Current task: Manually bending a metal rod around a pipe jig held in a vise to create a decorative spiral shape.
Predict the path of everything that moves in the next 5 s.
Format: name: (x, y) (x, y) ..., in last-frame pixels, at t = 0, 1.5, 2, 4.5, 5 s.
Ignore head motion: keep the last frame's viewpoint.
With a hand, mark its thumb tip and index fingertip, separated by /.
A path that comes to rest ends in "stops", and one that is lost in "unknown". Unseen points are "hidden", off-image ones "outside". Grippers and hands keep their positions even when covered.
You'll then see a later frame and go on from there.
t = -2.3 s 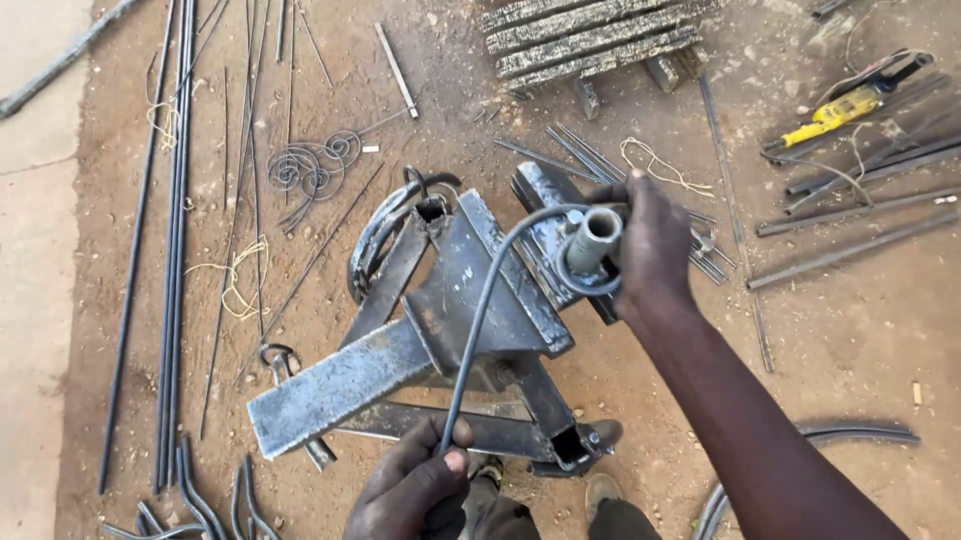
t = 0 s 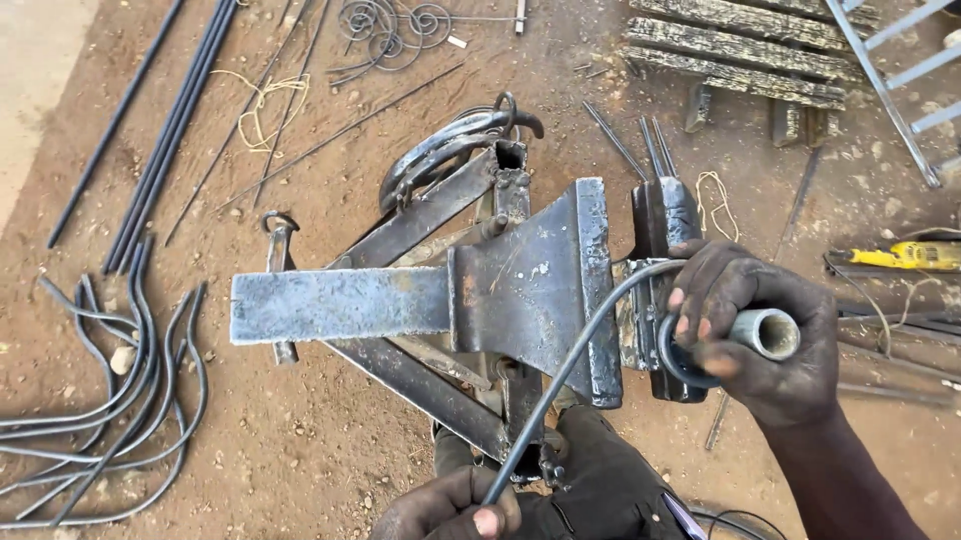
metal rod with spiral end: (604, 309) (587, 356) (576, 307) (556, 356) (637, 323)
right hand: (706, 358)/(713, 344) (672, 323)/(690, 324) (931, 317)/(721, 276) (672, 361)/(686, 355) unknown

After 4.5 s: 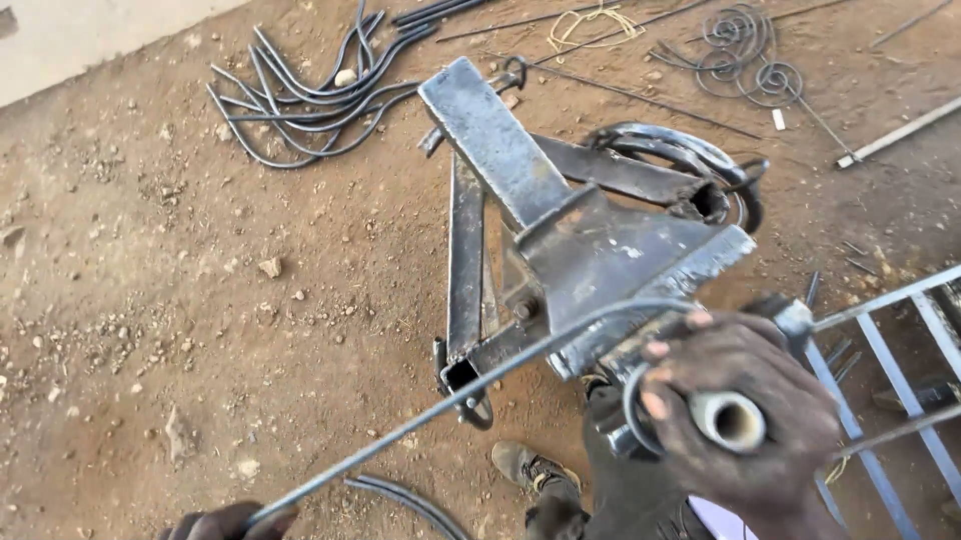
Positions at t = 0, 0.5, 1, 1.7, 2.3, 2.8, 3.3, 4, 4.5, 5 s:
metal rod with spiral end: (578, 324) (649, 397) (556, 331) (544, 315) (529, 346) (516, 358) (548, 401) (509, 383) (512, 392) (511, 404)
left hand: (285, 492)/(286, 498) (319, 439)/(311, 447) outside (226, 515)/(207, 521) outside outside unknown

